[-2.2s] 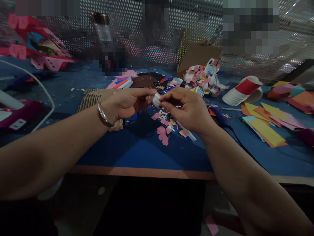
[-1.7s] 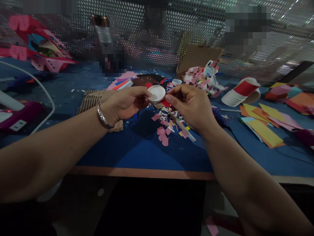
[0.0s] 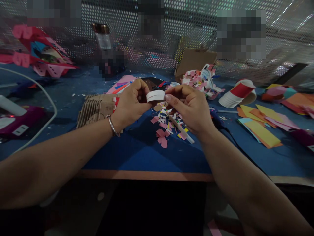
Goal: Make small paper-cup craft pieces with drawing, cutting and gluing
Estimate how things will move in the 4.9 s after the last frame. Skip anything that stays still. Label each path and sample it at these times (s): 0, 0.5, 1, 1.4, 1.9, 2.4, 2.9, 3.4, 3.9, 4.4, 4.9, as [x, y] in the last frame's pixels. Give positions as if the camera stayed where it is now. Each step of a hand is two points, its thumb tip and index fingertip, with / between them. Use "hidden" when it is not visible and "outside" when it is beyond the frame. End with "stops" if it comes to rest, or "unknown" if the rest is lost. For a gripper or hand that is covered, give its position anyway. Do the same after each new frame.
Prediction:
white paper cup base with red strip: [156, 97] [156, 100] [160, 101] [160, 100] [160, 100] [161, 101] [160, 108] [157, 107] [157, 107] [156, 105] [156, 104]
left hand: [162, 103]/[147, 96] [158, 107]/[149, 104] [169, 107]/[155, 110] [167, 108]/[152, 109] [165, 107]/[151, 111] [164, 108]/[153, 113] [161, 106]/[152, 106] [162, 106]/[154, 102] [161, 106]/[157, 103] [162, 105]/[159, 103] [163, 105]/[160, 101]
right hand: [160, 97]/[165, 96] [160, 99]/[165, 95] [161, 100]/[166, 95] [161, 99]/[168, 95] [159, 101]/[165, 94] [160, 99]/[165, 92] [161, 99]/[167, 99] [163, 99]/[172, 103] [163, 104]/[169, 107] [166, 102]/[169, 108] [159, 103]/[169, 107]

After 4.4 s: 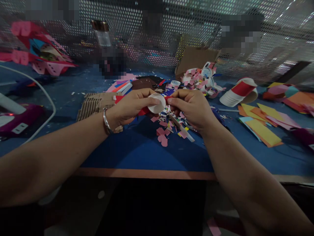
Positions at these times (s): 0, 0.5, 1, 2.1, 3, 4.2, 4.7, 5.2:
white paper cup base with red strip: [156, 103] [156, 102] [155, 97] [154, 103] [162, 103] [166, 102] stops
left hand: [162, 103]/[160, 101] [163, 103]/[160, 99] [164, 104]/[163, 98] [154, 107]/[150, 105] [165, 114]/[159, 109] [175, 117]/[159, 109] [176, 118]/[158, 109] [170, 127]/[158, 111]
right hand: [166, 100]/[169, 106] [159, 100]/[170, 105] [161, 100]/[168, 103] [157, 105]/[160, 96] [161, 108]/[164, 98] [164, 103]/[162, 91] [164, 105]/[161, 92] [164, 106]/[161, 92]

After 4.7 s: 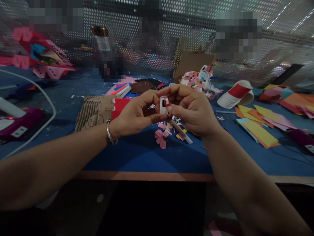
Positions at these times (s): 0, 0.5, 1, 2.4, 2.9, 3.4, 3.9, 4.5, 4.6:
white paper cup base with red strip: [164, 105] [164, 105] [164, 105] [163, 104] [161, 98] [160, 98] [159, 101] [164, 98] [163, 98]
left hand: [173, 120]/[156, 112] [167, 129]/[156, 114] [168, 129]/[156, 115] [170, 125]/[157, 114] [169, 120]/[155, 110] [161, 113]/[155, 112] [162, 113]/[151, 104] [166, 95]/[163, 97] [165, 96]/[163, 97]
right hand: [161, 108]/[159, 96] [161, 109]/[159, 95] [160, 108]/[160, 97] [161, 108]/[160, 97] [160, 103]/[165, 90] [159, 105]/[166, 103] [165, 95]/[169, 94] [168, 98]/[169, 101] [169, 96]/[169, 101]

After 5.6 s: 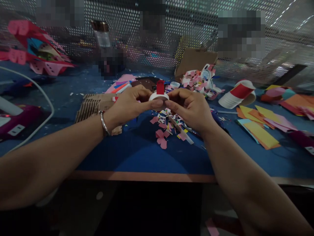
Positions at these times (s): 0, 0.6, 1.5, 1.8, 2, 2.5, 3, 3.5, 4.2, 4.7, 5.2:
white paper cup base with red strip: [159, 98] [157, 95] [158, 94] [158, 94] [159, 94] [160, 93] [163, 100] [162, 100] [164, 103] [156, 92] [155, 93]
left hand: [164, 103]/[154, 105] [162, 98]/[160, 94] [161, 94]/[158, 90] [164, 97]/[156, 90] [164, 98]/[156, 90] [165, 100]/[158, 87] [164, 117]/[160, 93] [167, 109]/[170, 90] [155, 112]/[167, 104] [163, 98]/[153, 93] [160, 98]/[150, 96]
right hand: [161, 107]/[163, 102] [159, 106]/[165, 100] [162, 105]/[165, 107] [162, 105]/[166, 106] [163, 104]/[166, 106] [162, 106]/[165, 107] [164, 101]/[174, 95] [162, 103]/[169, 100] [165, 103]/[171, 112] [161, 104]/[166, 103] [159, 105]/[168, 107]

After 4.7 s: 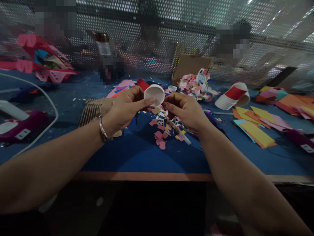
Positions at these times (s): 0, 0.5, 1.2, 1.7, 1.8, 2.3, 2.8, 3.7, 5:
white paper cup base with red strip: [154, 96] [153, 97] [140, 92] [151, 101] [151, 101] [158, 107] [162, 113] stops
dark blue hot glue gun: [209, 116] [209, 116] [207, 115] [207, 115] [205, 114] [208, 107] [198, 103] stops
left hand: [160, 100]/[151, 97] [158, 101]/[148, 99] [143, 91]/[143, 90] [154, 103]/[151, 98] [155, 104]/[152, 98] [155, 105]/[161, 106] [160, 109]/[167, 107] [162, 109]/[166, 107] [163, 107]/[165, 105]
right hand: [158, 106]/[164, 105] [157, 107]/[166, 109] [164, 99]/[173, 104] [206, 114]/[214, 113] [201, 118]/[213, 115] [203, 112]/[216, 107] [198, 114]/[209, 110] [201, 113]/[210, 115] [202, 111]/[212, 116]

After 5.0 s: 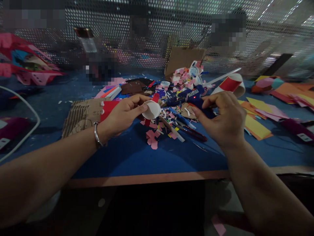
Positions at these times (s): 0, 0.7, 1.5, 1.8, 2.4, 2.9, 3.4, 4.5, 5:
white paper cup base with red strip: [151, 109] [151, 105] [151, 105] [150, 105] [148, 102] [146, 101] [141, 98] stops
dark blue hot glue gun: [189, 98] [188, 98] [189, 97] [189, 97] [205, 96] [205, 110] [203, 112] stops
left hand: [151, 105]/[154, 103] [149, 106]/[150, 104] [149, 107]/[149, 104] [148, 106]/[149, 104] [145, 103]/[149, 99] [141, 101]/[145, 100] [137, 97]/[138, 97] stops
right hand: [193, 106]/[203, 111] [193, 107]/[203, 110] [196, 106]/[205, 112] [196, 105]/[205, 112] [207, 107]/[216, 106] [204, 113]/[215, 115] [156, 124]/[160, 126] [150, 134]/[152, 135] [149, 135]/[152, 134]

